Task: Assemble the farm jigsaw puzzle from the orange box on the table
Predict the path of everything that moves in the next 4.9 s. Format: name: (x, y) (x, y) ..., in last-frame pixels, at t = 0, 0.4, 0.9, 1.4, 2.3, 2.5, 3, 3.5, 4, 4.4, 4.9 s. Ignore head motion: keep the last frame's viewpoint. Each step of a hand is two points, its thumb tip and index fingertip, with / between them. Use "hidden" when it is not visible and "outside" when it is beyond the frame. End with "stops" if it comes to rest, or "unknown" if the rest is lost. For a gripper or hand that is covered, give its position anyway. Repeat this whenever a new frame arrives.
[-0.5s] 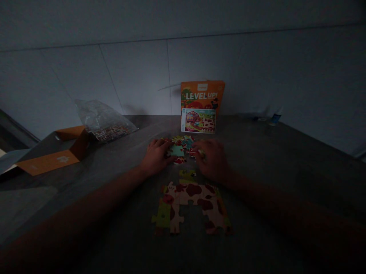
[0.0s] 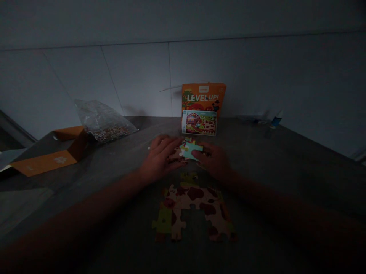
pink and brown cow-spot puzzle piece: hidden (179, 153) (185, 146) (191, 149) (189, 156) (189, 155) (187, 157) (188, 157) (187, 160) (187, 163) (189, 163)
pale turquoise puzzle piece: (192, 151) (201, 152) hidden hidden hidden hidden hidden hidden hidden hidden hidden
left hand: (185, 162)/(183, 139) (175, 159)/(171, 147) (183, 156)/(178, 142) (181, 158)/(181, 147) (185, 164)/(182, 152) (185, 163)/(182, 151) (179, 158)/(187, 149) (183, 158)/(182, 149) (182, 158)/(184, 151) (182, 162)/(182, 161) (183, 163)/(182, 162)
right hand: (194, 150)/(193, 145) (205, 149)/(208, 144) (191, 155)/(189, 157) (195, 152)/(196, 155) (198, 150)/(203, 161) (199, 150)/(203, 161) (194, 160)/(199, 166) (193, 160)/(197, 164) (194, 160)/(199, 166) (193, 163)/(198, 168) (195, 163)/(200, 168)

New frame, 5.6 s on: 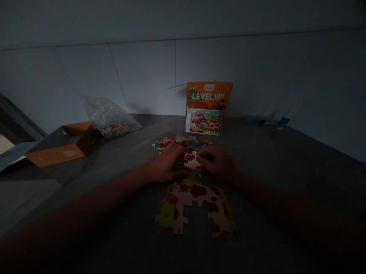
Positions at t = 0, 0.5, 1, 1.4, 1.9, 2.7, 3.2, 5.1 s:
pink and brown cow-spot puzzle piece: (193, 161) (197, 209) (198, 216) (197, 222) (197, 223) (197, 224) stops
left hand: (188, 173)/(191, 154) (191, 188)/(201, 185) (183, 206)/(204, 187) (182, 203)/(204, 186) (183, 203)/(204, 186) (184, 204)/(204, 187) (184, 210)/(205, 187) (197, 168)/(186, 174)
right hand: (198, 158)/(197, 159) (201, 199)/(208, 200) (202, 207)/(212, 202) (203, 212)/(214, 202) (202, 216)/(213, 204) (201, 215)/(211, 203) (219, 219)/(233, 205) unknown

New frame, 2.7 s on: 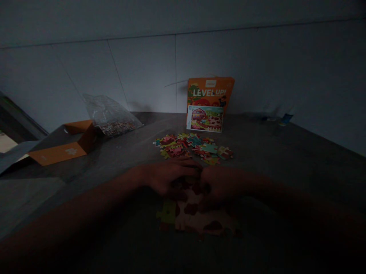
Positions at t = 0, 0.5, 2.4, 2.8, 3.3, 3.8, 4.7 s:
left hand: (186, 201)/(205, 184) (186, 206)/(207, 184) (198, 165)/(188, 171) (181, 155)/(179, 143) (172, 142)/(172, 130) (174, 137)/(170, 128) unknown
right hand: (203, 212)/(212, 200) (220, 216)/(235, 202) unknown

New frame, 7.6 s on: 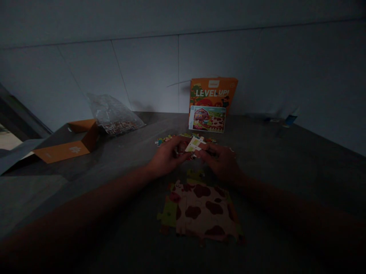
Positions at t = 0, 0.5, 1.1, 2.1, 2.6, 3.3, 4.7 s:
white fence puzzle piece: (196, 146) (199, 143) (203, 140) (205, 145) (207, 145) (198, 155) hidden
left hand: (189, 153)/(190, 142) (171, 146)/(162, 144) (164, 133)/(159, 133) (165, 146)/(168, 143) (181, 154)/(188, 147) (191, 161)/(197, 148) unknown

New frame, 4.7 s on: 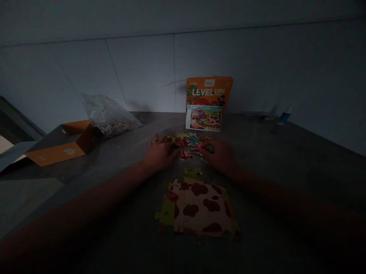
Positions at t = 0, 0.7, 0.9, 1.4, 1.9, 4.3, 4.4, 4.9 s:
right hand: (201, 149)/(201, 148) (196, 151)/(200, 139) (200, 150)/(204, 142) (202, 150)/(203, 143) (203, 150)/(205, 137) (195, 157)/(197, 160) (197, 149)/(201, 150) (198, 155)/(199, 145)

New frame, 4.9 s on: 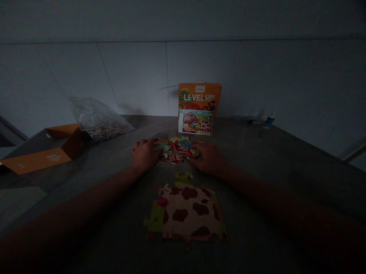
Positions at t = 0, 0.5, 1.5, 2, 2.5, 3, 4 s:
blue puzzle piece: (185, 143) hidden hidden (183, 155) hidden hidden hidden
left hand: (160, 148)/(157, 140) (179, 167)/(184, 145) (169, 155)/(166, 145) (176, 153)/(176, 152) (169, 147)/(169, 147) (169, 154)/(175, 141) (164, 142)/(162, 147)
right hand: (189, 159)/(190, 149) (187, 156)/(190, 145) (185, 147)/(187, 150) (186, 145)/(185, 150) (192, 141)/(189, 144) (192, 144)/(195, 145) (195, 151)/(189, 146)

